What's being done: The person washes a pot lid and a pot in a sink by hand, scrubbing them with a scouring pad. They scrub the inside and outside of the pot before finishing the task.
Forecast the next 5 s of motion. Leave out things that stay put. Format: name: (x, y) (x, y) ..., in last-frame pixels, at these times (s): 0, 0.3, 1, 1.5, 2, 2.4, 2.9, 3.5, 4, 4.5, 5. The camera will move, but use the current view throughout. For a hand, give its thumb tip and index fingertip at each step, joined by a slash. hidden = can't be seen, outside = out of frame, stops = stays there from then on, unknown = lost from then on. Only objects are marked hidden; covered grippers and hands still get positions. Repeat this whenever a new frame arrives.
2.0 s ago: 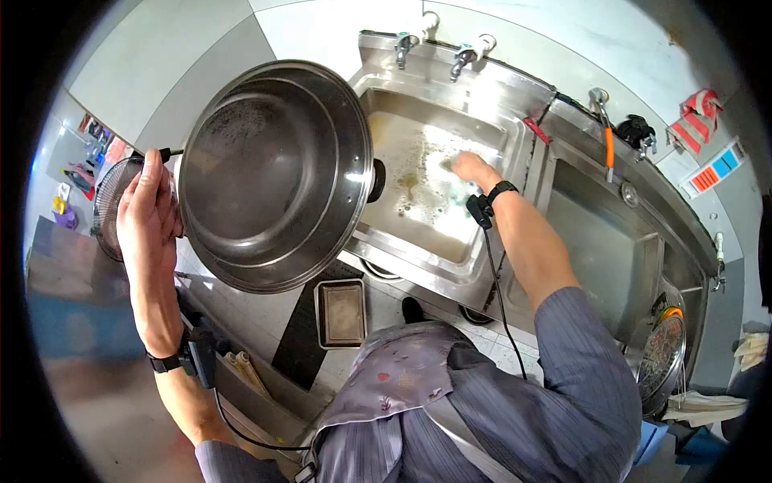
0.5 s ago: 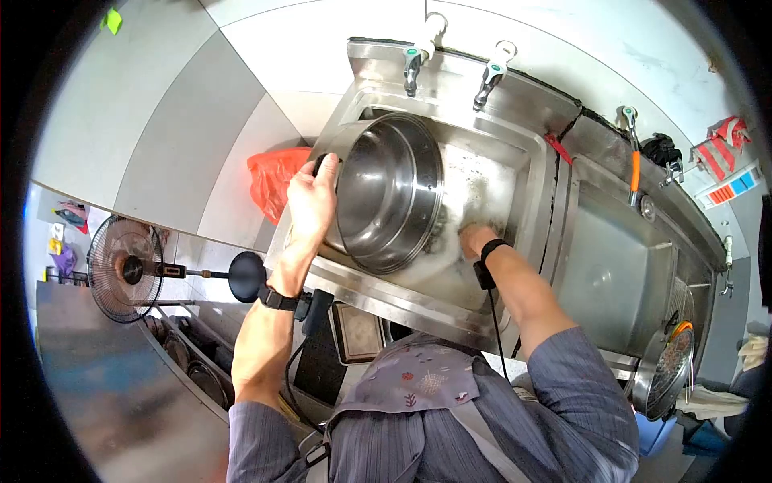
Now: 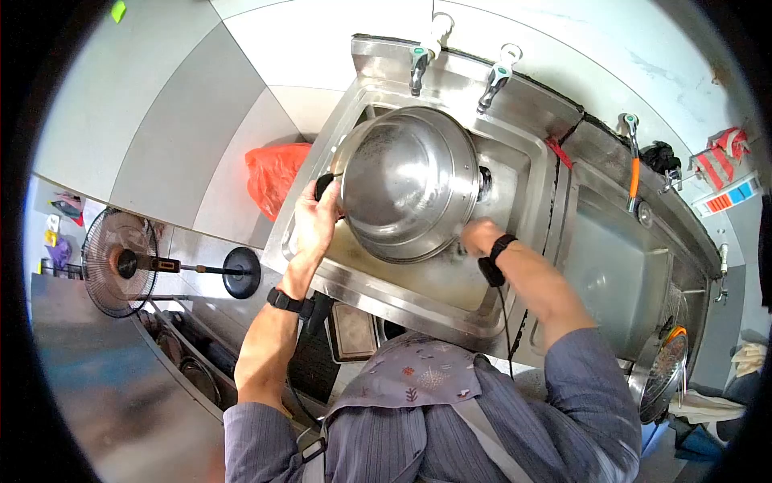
steel pot with black handles: (408, 184) (408, 193) (422, 207) (423, 210) (422, 208) (418, 209) (413, 211) (409, 218) (408, 215) stops
steel wool and green scouring pad: (463, 246) (476, 239) (446, 228) (462, 207) (391, 254) (457, 187) (442, 225) (442, 240) (431, 251) (381, 226) (414, 260)
left hand: (338, 179)/(338, 180) (332, 180)/(333, 183) (363, 214)/(357, 215) (379, 264)/(362, 267) (376, 261)/(361, 265) (379, 259)/(364, 263) (375, 256)/(361, 262) (373, 255)/(360, 261) (373, 255)/(360, 262) (371, 251)/(360, 258) (365, 243)/(358, 254)
right hand: (478, 246)/(479, 244) (481, 217)/(484, 216) (454, 222)/(450, 217) (443, 194)/(449, 191) (387, 256)/(377, 250) (454, 196)/(453, 192) (434, 242)/(436, 236) (450, 260)/(453, 250) (426, 251)/(426, 241) (374, 216)/(371, 203) (429, 261)/(413, 246)

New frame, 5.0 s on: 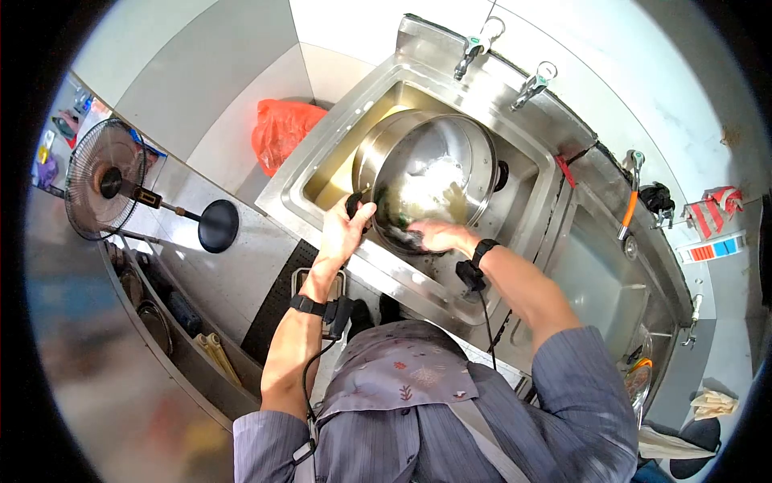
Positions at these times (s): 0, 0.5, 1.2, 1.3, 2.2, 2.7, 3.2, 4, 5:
steel pot with black handles: (426, 181) (423, 178) (426, 174) (424, 172) (419, 168) (415, 168) (419, 158) (413, 153) (426, 175)
steel wool and green scouring pad: (410, 237) (450, 137) (381, 212) (382, 213) (413, 212) (421, 104) (463, 148) (401, 117) (429, 162)
left hand: (375, 202)/(364, 212) (375, 201)/(364, 211) (371, 192)/(365, 198) (370, 190)/(365, 194) (364, 181)/(361, 186) (364, 180)/(360, 189) (368, 164)/(364, 175) (357, 159)/(357, 168) (363, 164)/(361, 176)
right hand: (425, 240)/(411, 224) (465, 157)/(459, 142) (386, 223)/(378, 209) (387, 227)/(381, 206) (411, 222)/(412, 219) (434, 95)/(431, 92) (452, 155)/(456, 142) (414, 104)/(413, 107) (434, 159)/(432, 153)

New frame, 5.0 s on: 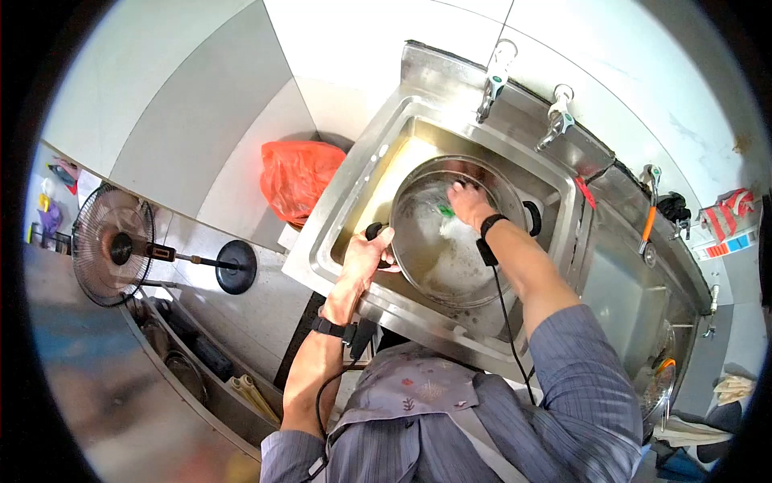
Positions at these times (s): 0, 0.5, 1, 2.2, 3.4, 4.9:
steel pot with black handles: (458, 231) (458, 244) (461, 239) (459, 242) (441, 218) (452, 221)
steel wool and green scouring pad: (451, 200) (455, 298) (456, 186) (455, 285) (498, 291) (435, 273)
left hand: (392, 226)/(392, 238) (385, 223)/(388, 234) (389, 221)/(388, 230) (384, 220)/(386, 230) (364, 204)/(367, 215) (373, 210)/(373, 210)
right hand: (456, 198)/(454, 190) (448, 292)/(446, 292) (461, 168)/(462, 172) (465, 299)/(461, 290) (516, 314)/(511, 301) (426, 270)/(417, 253)

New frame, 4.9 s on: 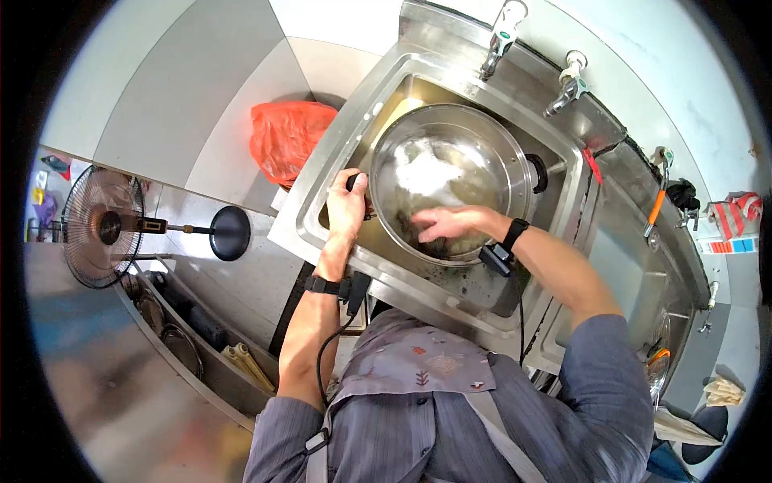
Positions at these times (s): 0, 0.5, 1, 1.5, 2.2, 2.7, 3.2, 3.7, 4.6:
steel pot with black handles: (450, 185) (465, 208) (471, 210) (477, 209) (478, 206) (482, 204) (482, 204) (482, 201) (479, 208)
steel wool and green scouring pad: (429, 240) (430, 257) (408, 203) (412, 201) (454, 150) (462, 147) (451, 153) (473, 149) (416, 201)
left hand: (363, 171)/(364, 171) (391, 198)/(382, 186) (397, 211)/(395, 210) (404, 212)/(405, 213) (407, 216)/(408, 207) (412, 219)/(410, 210) (413, 218)/(412, 209) (414, 219)/(413, 210) (413, 226)/(408, 215)
right hand: (421, 236)/(411, 218) (447, 266)/(421, 247) (404, 216)/(402, 199) (405, 209)/(406, 200) (446, 139)/(454, 138) (447, 145)/(455, 146) (449, 148)/(453, 147) (470, 146)/(470, 148) (412, 204)/(414, 179)

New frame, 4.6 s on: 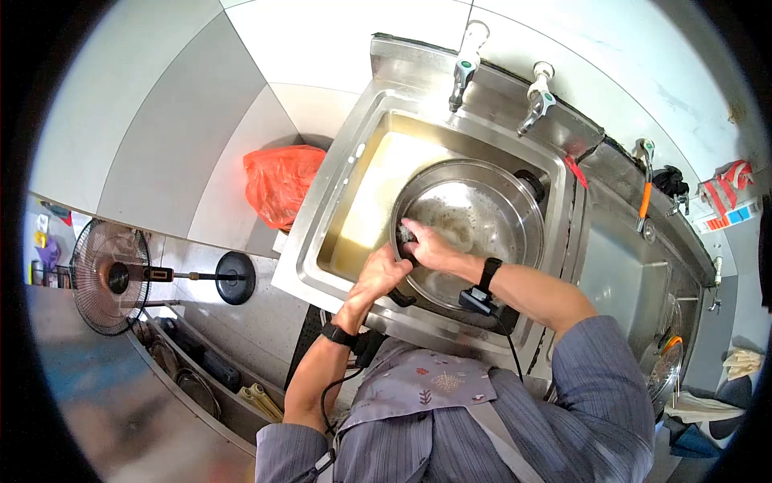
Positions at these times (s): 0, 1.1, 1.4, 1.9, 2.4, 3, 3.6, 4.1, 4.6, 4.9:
steel wool and green scouring pad: (407, 235) (449, 170) (411, 200) (480, 234) (471, 289) (491, 273) (432, 177) (464, 292) (453, 293) (408, 221)
left hand: (405, 261)/(400, 250) (410, 256)/(398, 250) (409, 256)/(399, 247) (392, 245)/(387, 228) (390, 246)/(383, 237) (394, 248)/(385, 242) (393, 249)/(385, 248) stops
right hand: (403, 239)/(403, 214) (442, 169)/(449, 162) (408, 194)/(407, 188) (487, 242)/(485, 240) (471, 286)/(473, 278) (487, 273)/(491, 268) (448, 192)/(448, 187) (458, 286)/(460, 285) (451, 291)/(442, 287) (425, 235)/(410, 219)

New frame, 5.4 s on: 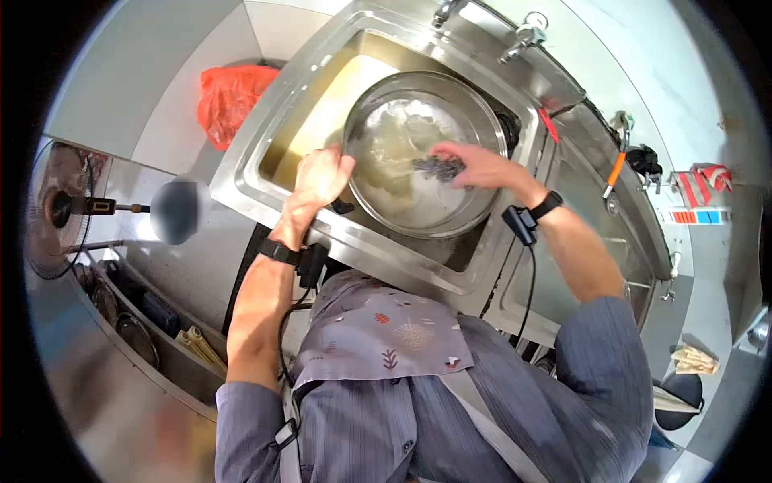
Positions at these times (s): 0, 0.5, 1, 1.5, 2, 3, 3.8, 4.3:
steel wool and green scouring pad: (439, 168) (429, 227) (420, 237) (416, 235) (386, 226) (342, 136) (437, 68) (443, 69)
left hand: (349, 156)/(337, 161) (349, 156)/(337, 159) (346, 154)/(335, 157) (345, 150)/(335, 154) (343, 130)/(344, 154) (370, 152)/(351, 150) (363, 168)/(361, 151) (362, 169)/(359, 154)
right hand: (455, 185)/(430, 153) (448, 238)/(441, 224) (446, 244)/(438, 235) (427, 242)/(418, 234) (390, 226)/(380, 220) (360, 154)/(350, 141) (426, 83)/(430, 73) (444, 89)/(443, 85)

